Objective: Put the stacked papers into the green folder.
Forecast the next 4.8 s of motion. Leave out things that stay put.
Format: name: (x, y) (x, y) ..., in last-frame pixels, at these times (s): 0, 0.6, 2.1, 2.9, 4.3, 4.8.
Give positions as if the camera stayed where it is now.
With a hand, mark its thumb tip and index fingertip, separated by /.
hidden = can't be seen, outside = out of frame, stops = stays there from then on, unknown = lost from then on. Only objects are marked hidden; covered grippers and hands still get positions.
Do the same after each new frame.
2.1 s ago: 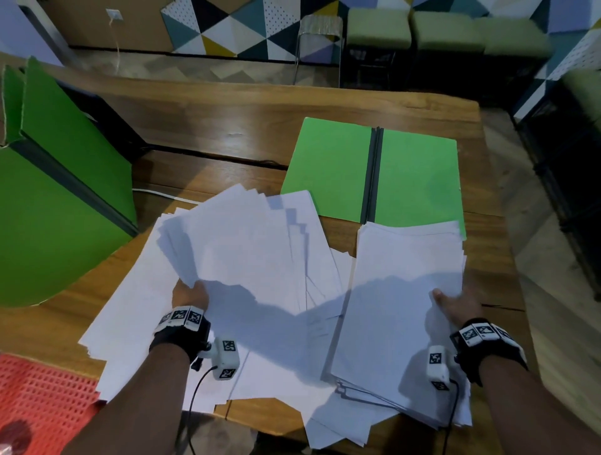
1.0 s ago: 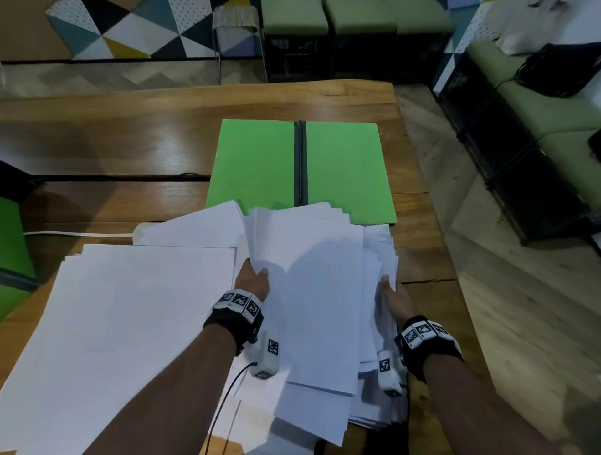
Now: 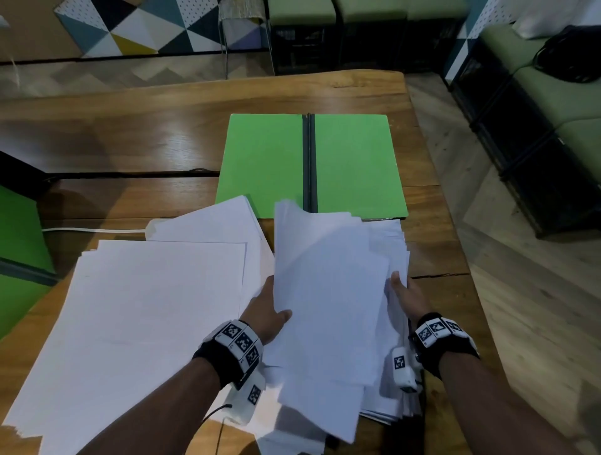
stack of white papers: (343, 321) (342, 316) (356, 315) (336, 319) (342, 320) (341, 318)
sheaf of white papers: (167, 310) (167, 310) (167, 310) (179, 303) (214, 282) (230, 285)
left hand: (292, 307)/(281, 277) (308, 303)/(295, 277) (320, 270)/(307, 251) (156, 321)/(103, 343) (188, 277)/(149, 285) (215, 271)/(168, 278)
right hand: (391, 270)/(388, 272) (385, 277)/(391, 277) (383, 275)/(389, 265) (361, 273)/(371, 264) (364, 278)/(376, 263) (365, 276)/(376, 260)

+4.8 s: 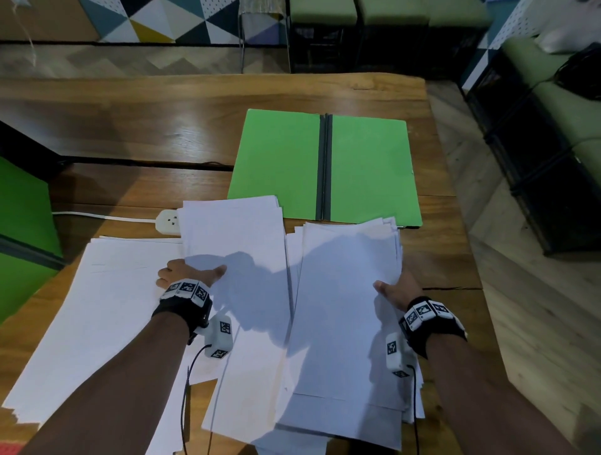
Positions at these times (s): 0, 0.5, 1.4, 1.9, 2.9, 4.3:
stack of white papers: (347, 324) (349, 323) (386, 330) (386, 331) (360, 332) (334, 328)
sheaf of white papers: (237, 281) (235, 273) (285, 321) (289, 318) (195, 242) hidden
left hand: (224, 267)/(176, 271) (201, 265)/(187, 262) (269, 307)/(247, 308) (286, 316)/(243, 315) (161, 245)/(145, 254) (292, 282)/(257, 263)
right hand: (374, 284)/(386, 267) (379, 282)/(389, 265) (420, 299)/(431, 285) (419, 299)/(430, 287) (395, 292)/(408, 278) (397, 275)/(397, 272)

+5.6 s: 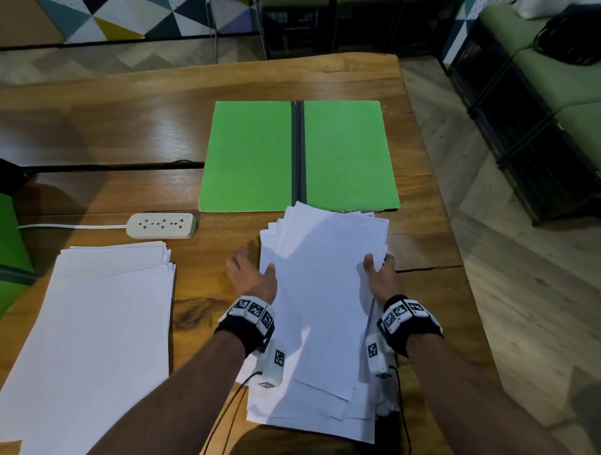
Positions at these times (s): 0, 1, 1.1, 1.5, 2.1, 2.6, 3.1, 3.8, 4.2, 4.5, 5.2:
stack of white papers: (322, 314) (323, 322) (320, 322) (308, 321) (246, 323) (245, 320) (248, 320) (235, 321) (242, 321) stops
sheaf of white papers: (99, 342) (99, 342) (99, 342) (99, 342) (109, 352) (118, 347) (83, 317) (226, 312) hidden hidden hidden
sheaf of white papers: hidden hidden hidden hidden hidden hidden hidden (75, 342) (82, 340) (113, 332) (128, 340)
left hand: (271, 266)/(244, 248) (294, 313)/(262, 283) (292, 311)/(260, 283) (272, 303)/(242, 278) (81, 380)/(23, 392) (100, 354)/(60, 366) (21, 339)/outside (186, 313)/(158, 299) (128, 299)/(118, 289) (74, 343)/(17, 348) (93, 352)/(54, 353)
right hand: (366, 254)/(378, 254) (354, 262)/(382, 239) (350, 273)/(380, 248) (331, 280)/(342, 256) (271, 278)/(279, 256) (266, 272)/(280, 255) (266, 273)/(284, 257) (272, 258)/(284, 259) (257, 268)/(278, 264) stops

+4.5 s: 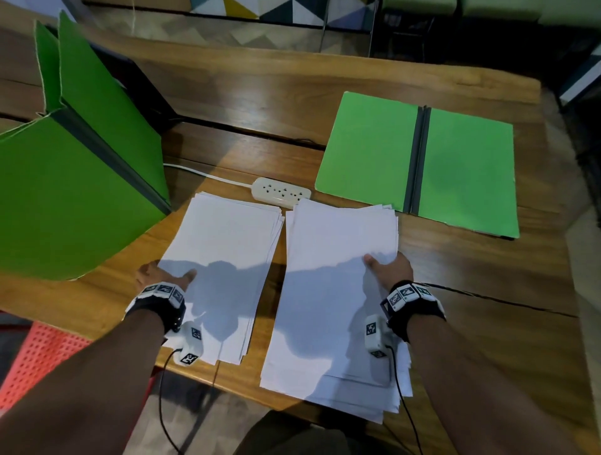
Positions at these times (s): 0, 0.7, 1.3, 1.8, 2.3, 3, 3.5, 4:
sheaf of white papers: (221, 274) (233, 285) (236, 286) (235, 286) (234, 266) (283, 228) (319, 284) hidden
left hand: (196, 273)/(153, 263) (211, 285)/(176, 277) (215, 289)/(173, 278) (213, 284)/(175, 277) (204, 257)/(189, 240) (245, 236)/(224, 225) (297, 292)/(256, 253) (322, 291)/(278, 256)

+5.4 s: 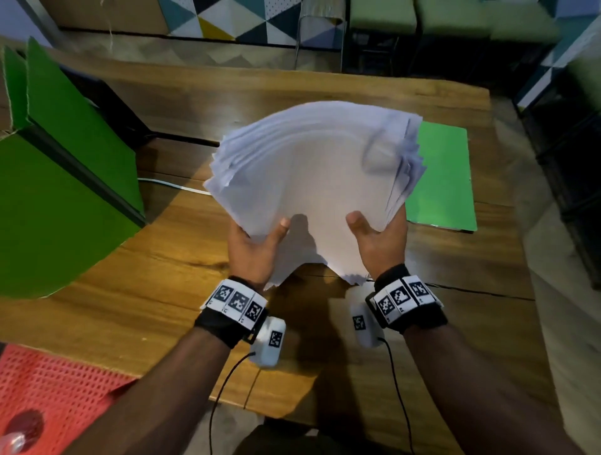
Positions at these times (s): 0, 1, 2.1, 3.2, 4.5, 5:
stack of white papers: (317, 192) (318, 206) (317, 212) (316, 218) (315, 204) (308, 202)
left hand: (287, 220)/(265, 202) (265, 179)/(224, 128) (260, 160)/(257, 150) (278, 179)/(256, 155) (287, 204)/(268, 196) (286, 225)/(263, 212)
right hand: (349, 209)/(376, 188) (361, 183)/(440, 131) (367, 173)/(393, 146) (358, 188)/(388, 148) (358, 178)/(364, 175) (341, 189)/(353, 182)

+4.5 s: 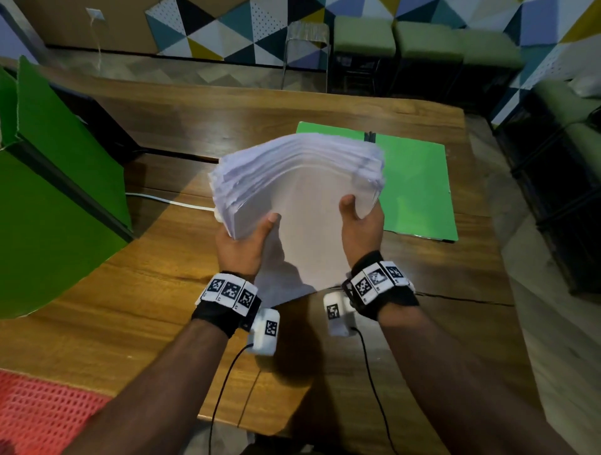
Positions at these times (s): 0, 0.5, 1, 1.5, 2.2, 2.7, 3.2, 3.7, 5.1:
stack of white papers: (302, 216) (298, 212) (286, 196) (290, 192) (328, 199) (422, 245) (438, 286) (427, 290) (422, 309)
green folder with dark spine: (376, 180) (376, 180) (372, 171) (370, 175) (373, 263) (363, 292) (363, 292) (363, 292) (381, 287)
left hand: (275, 216)/(257, 209) (274, 237)/(252, 224) (265, 216)/(250, 212) (267, 211)/(245, 200) (293, 213)/(276, 203) (370, 235)/(358, 217) (402, 263)/(387, 260) (381, 293)/(372, 282) (388, 267)/(382, 263)
right hand: (343, 191)/(349, 188) (327, 202)/(339, 195) (363, 205)/(376, 197) (351, 227)/(357, 204) (348, 328)/(357, 297) (487, 273)/(469, 272) (462, 294)/(463, 287) (443, 294)/(462, 288) (440, 295)/(440, 306)

